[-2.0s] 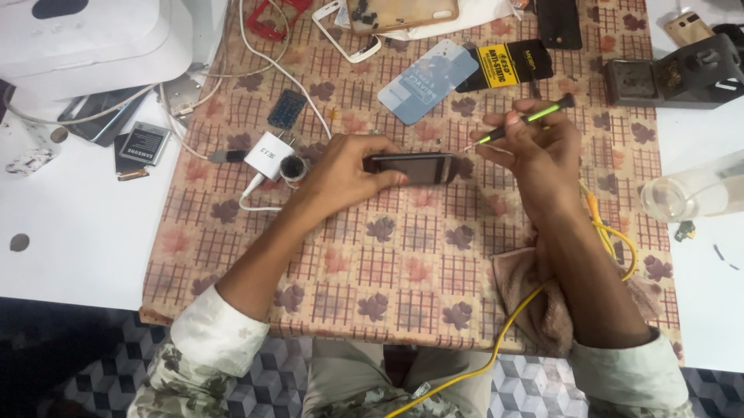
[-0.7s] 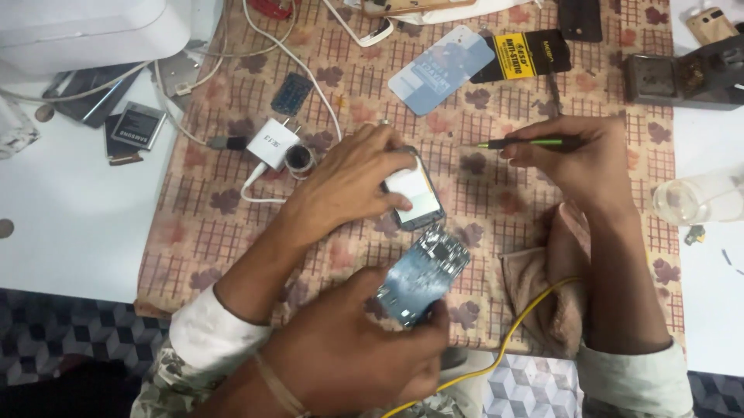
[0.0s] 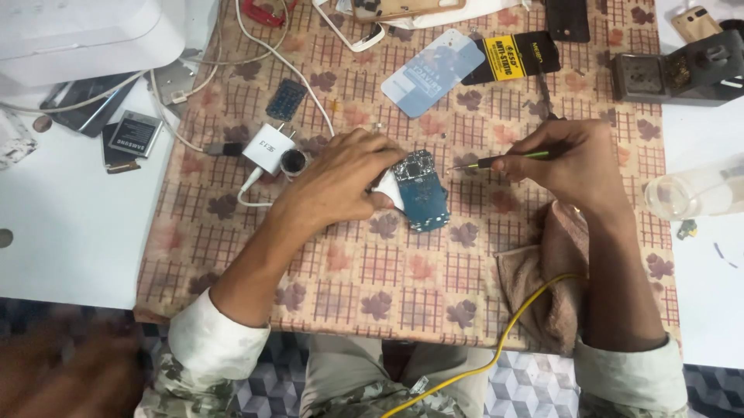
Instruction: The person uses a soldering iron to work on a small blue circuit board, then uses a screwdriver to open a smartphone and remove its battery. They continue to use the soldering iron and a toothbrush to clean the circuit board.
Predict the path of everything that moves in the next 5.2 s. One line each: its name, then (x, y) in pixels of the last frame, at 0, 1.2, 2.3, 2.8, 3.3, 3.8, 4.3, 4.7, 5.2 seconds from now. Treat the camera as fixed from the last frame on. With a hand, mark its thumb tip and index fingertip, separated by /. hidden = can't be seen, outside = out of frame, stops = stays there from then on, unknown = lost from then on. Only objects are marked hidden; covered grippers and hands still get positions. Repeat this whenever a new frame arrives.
green and black screwdriver: (506, 160) (556, 111) (518, 174) (507, 189) (506, 182) (477, 196) (508, 197) (504, 190) (484, 170)
blue circuit board: (421, 192) (415, 124) stops
dark smartphone frame: (389, 189) (408, 189) (415, 192) (416, 192) (417, 191) (424, 198) stops
white backlight panel: (388, 188) (406, 187) (412, 191) (414, 191) (414, 191) (421, 196) stops
left hand: (383, 210)/(400, 154) (389, 150)/(383, 141) (399, 219)/(399, 172) (405, 222)/(402, 171) (406, 225)/(403, 172) (412, 231)/(409, 180) (392, 215)/(410, 179) (391, 219)/(412, 183) (392, 226)/(410, 185)
right hand: (510, 160)/(516, 154) (562, 107)/(569, 120) (525, 184)/(516, 164) (494, 201)/(490, 188) (496, 200)/(485, 182) (467, 215)/(463, 187) (501, 206)/(492, 191) (502, 199)/(491, 187) (496, 171)/(473, 171)

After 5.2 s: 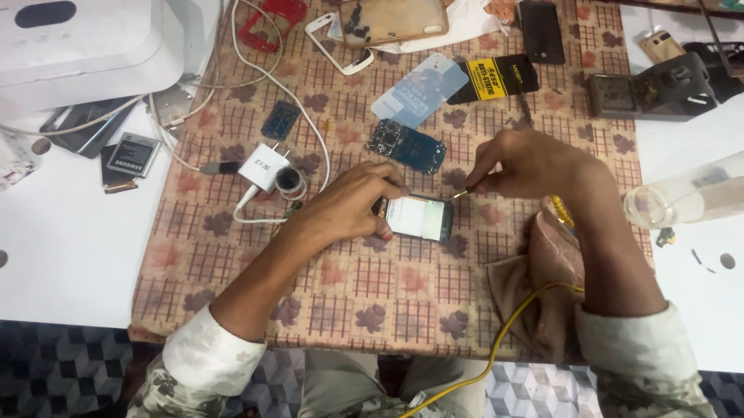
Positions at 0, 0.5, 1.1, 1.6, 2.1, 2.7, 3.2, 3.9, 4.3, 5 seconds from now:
green and black screwdriver: (474, 187) (452, 205) (490, 199) (472, 175) (480, 188) (479, 202) (480, 220) (487, 214) (486, 214) (476, 210)
left hand: (389, 243)/(404, 203) (390, 242)/(406, 197) (390, 244)/(408, 194) (396, 242)/(410, 199) (407, 248)/(424, 197) (407, 244)/(434, 204) (409, 246)/(433, 202) stops
right hand: (485, 188)/(464, 188) (455, 219)/(440, 216) (496, 215)/(484, 196) (479, 179)/(468, 176) (488, 193)/(463, 188) (482, 211)/(461, 198) (477, 228)/(457, 216) (487, 230)/(470, 210) (489, 230)/(468, 210) (482, 223)/(468, 211)

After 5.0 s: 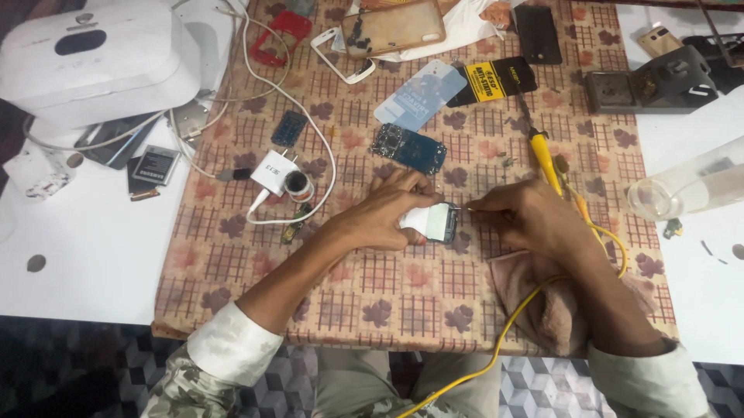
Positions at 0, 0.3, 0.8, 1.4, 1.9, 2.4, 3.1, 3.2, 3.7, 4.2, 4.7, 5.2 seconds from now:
green and black screwdriver: (479, 209) (477, 210) (474, 212) (485, 216) (478, 216) (487, 202) (492, 202) (495, 200) (505, 190) (499, 192) stops
dark smartphone frame: (429, 221) (434, 217) (430, 218) (423, 215) (413, 212) (422, 216) (430, 208) (431, 208) (392, 191) (392, 187) (379, 164) (381, 165)
white backlight panel: (423, 219) (428, 216) (423, 217) (408, 172) (380, 164) (410, 221) (429, 210) (430, 209) hidden hidden hidden hidden
black-rimmed touchscreen glass: hidden hidden hidden hidden hidden hidden hidden hidden (395, 189) (395, 186) (381, 162) (383, 163)
left hand: (419, 249)/(437, 208) (413, 244)/(439, 204) (419, 249)/(433, 202) (410, 200)/(425, 183) (381, 160)/(410, 151) (415, 250)/(423, 182) (445, 234)/(420, 182) (441, 233)/(421, 188) (375, 135)/(422, 174) (391, 151)/(423, 171) (359, 121)/(405, 157) (355, 116)/(371, 172)
right hand: (486, 221)/(471, 210) (481, 242)/(471, 209) (488, 228)/(471, 211) (473, 222)/(466, 207) (475, 224)/(465, 207) (485, 210)/(485, 197) (492, 209)/(492, 198) (495, 206)/(491, 197) (503, 196)/(503, 193) (499, 200)/(500, 194) stops

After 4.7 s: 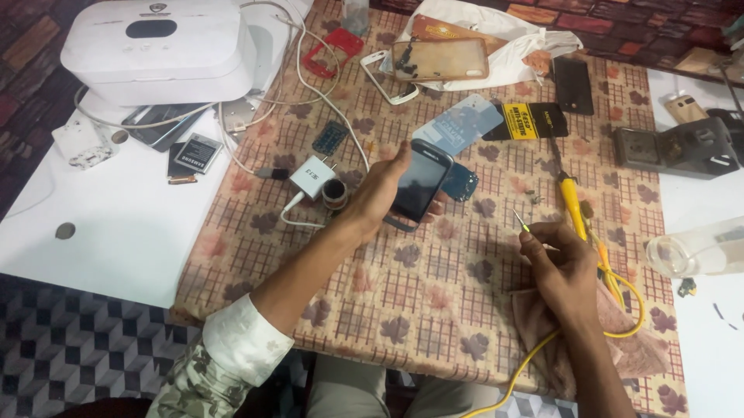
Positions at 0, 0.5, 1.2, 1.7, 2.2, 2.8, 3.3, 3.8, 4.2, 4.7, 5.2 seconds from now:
green and black screwdriver: (527, 230) (526, 230) (482, 195) (493, 201) (480, 199) (518, 179) (531, 178) (532, 177) (509, 182) (490, 235) hidden
dark smartphone frame: (418, 185) (416, 186) (440, 186) (473, 200) (459, 199) (495, 194) (504, 195) (506, 193) (489, 192) (476, 195) (485, 206)
white backlight panel: hidden hidden hidden (456, 201) (439, 203) (431, 204) (427, 220) (377, 175) (330, 131) stops
black LCD panel: hidden hidden hidden hidden hidden (491, 189) (501, 189) (502, 186) (485, 188) (473, 187) (485, 204)
black-rimmed touchscreen glass: (420, 183) (417, 185) (440, 185) hidden hidden hidden hidden hidden hidden hidden hidden
left hand: (407, 142)/(442, 182) (400, 137)/(404, 192) (428, 174)/(446, 173) (442, 190)/(455, 172) (457, 214)/(465, 199) (428, 206)/(440, 192) (419, 216)/(431, 197) (375, 118)/(324, 59) (471, 238)/(463, 161) (462, 225)/(467, 227) (451, 211)/(450, 229)
right hand: (525, 238)/(527, 234) (525, 239)/(526, 235) (441, 223)/(484, 173) (469, 230)/(475, 188) (465, 222)/(466, 198) (512, 211)/(489, 182) (508, 197)/(499, 184) (508, 192)/(498, 183) (511, 189)/(488, 178) (501, 204)/(473, 173) (514, 205)/(483, 188)

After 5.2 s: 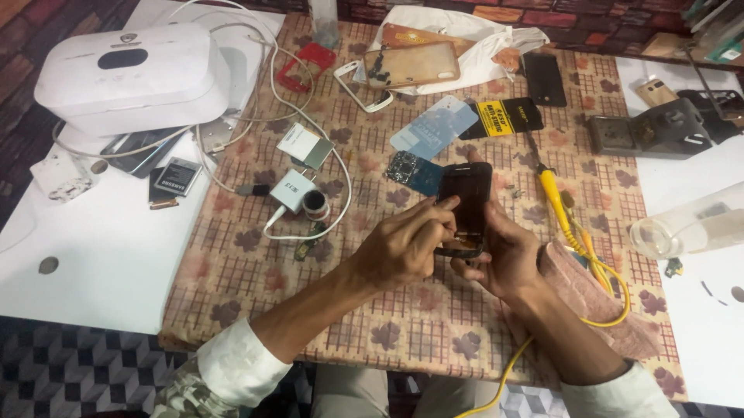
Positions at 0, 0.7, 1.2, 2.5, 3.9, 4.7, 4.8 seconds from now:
green and black screwdriver: hidden hidden (486, 197) (497, 214) (500, 209) (493, 238) (501, 239)
dark smartphone frame: (464, 209) (474, 209) (482, 212) (442, 192) (453, 204) (428, 229) (427, 234)
black LCD panel: (464, 207) (438, 183) (320, 120) stops
black-rimmed touchscreen glass: hidden hidden (480, 208) (443, 193) (452, 203) (453, 212) (454, 212)
left hand: (431, 216)/(431, 234) (403, 170)/(404, 176) (321, 136)/(316, 114) (413, 190)/(411, 187) (427, 198)/(429, 188) (435, 226)/(436, 183) (434, 225)/(441, 187)
right hand: (492, 206)/(461, 190) (497, 193)/(453, 200) (516, 193)/(464, 185) (503, 214)/(474, 200) (485, 188)/(470, 193) (474, 215)/(471, 205) (482, 209)/(480, 204)

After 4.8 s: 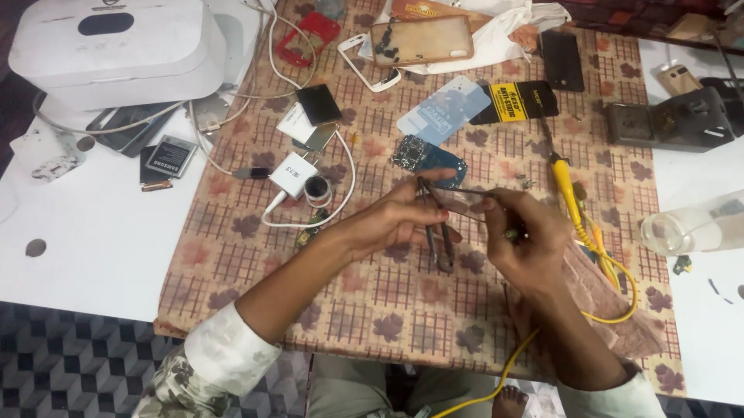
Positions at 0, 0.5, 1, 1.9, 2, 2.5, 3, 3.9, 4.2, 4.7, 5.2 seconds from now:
green and black screwdriver: (511, 232) (553, 198) (580, 192) (552, 176) (556, 175) (586, 168) (552, 167) (552, 139) (548, 144) (528, 147) (485, 154)
blue circuit board: (429, 160) (429, 160) (429, 160) (429, 160) (429, 160) (429, 160) (441, 189) (459, 228) (440, 261) (447, 260) (445, 232)
dark smartphone frame: (434, 224) (421, 239) (408, 239) (338, 110) (349, 112) (333, 123) stops
black-rimmed touchscreen glass: (463, 202) (475, 210) (492, 199) (416, 53) stops
light blue card: (443, 110) (443, 110) (443, 110) (443, 110) (443, 110) (443, 110) (448, 123) (428, 128) stops
left hand: (442, 216)/(450, 174) (429, 217)/(459, 199) (404, 223)/(456, 212) (364, 113)/(339, 75) (367, 125)/(348, 84) (401, 175)/(419, 137) (468, 196)/(454, 120) (456, 238)/(453, 187) (417, 219)/(447, 193) (416, 260)/(451, 226) (419, 255)/(407, 216)
right hand: (493, 200)/(492, 195) (508, 194)/(501, 194) (542, 187)/(538, 185) (523, 171)/(508, 162) (529, 176)/(517, 166) (554, 160)/(558, 148) (545, 183)/(561, 146) (546, 173)/(566, 139) (548, 170)/(556, 151) (541, 164)/(536, 142) (557, 170)/(560, 147)

